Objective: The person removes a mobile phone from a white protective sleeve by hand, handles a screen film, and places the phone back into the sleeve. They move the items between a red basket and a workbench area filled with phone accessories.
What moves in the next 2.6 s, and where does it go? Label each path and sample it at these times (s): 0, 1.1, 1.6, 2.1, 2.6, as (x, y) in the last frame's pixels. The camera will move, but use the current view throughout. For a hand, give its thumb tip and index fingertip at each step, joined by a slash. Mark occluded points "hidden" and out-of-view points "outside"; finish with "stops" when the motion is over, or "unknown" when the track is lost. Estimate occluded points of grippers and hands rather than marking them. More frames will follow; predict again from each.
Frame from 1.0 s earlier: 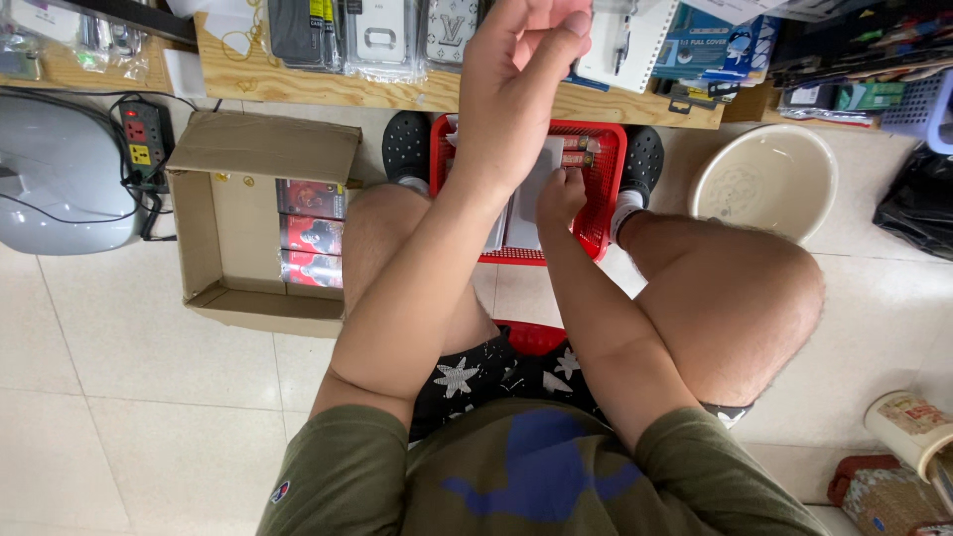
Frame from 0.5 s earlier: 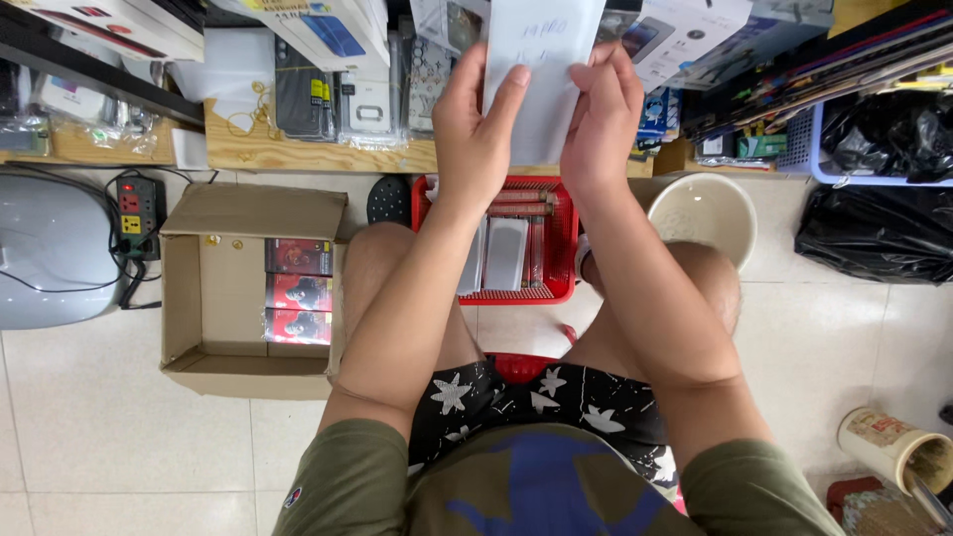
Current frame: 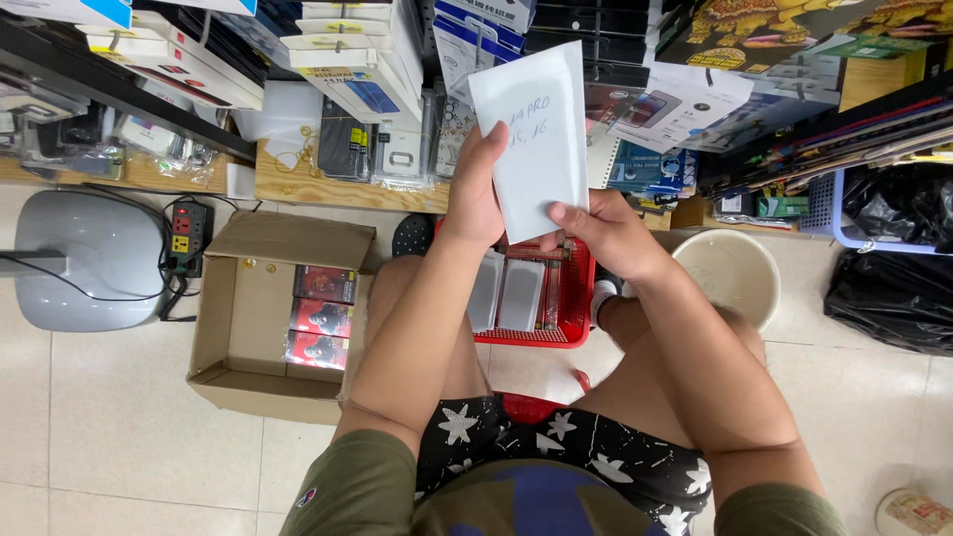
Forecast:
white sleeve with handwriting: (533, 143) (551, 153) (603, 217) (623, 266) (628, 267)
glossy black phone screen film: hidden (547, 61) (631, 129) (676, 173) (745, 153)
left hand: (517, 125)/(534, 103) (517, 134)/(589, 143) (588, 189)/(632, 203) (613, 270)/(651, 266) (622, 261)/(678, 262)
right hand: (550, 205)/(541, 236) (554, 215)/(546, 211) (689, 167)/(646, 123) (732, 191)/(674, 119) (863, 117)/(811, 59)

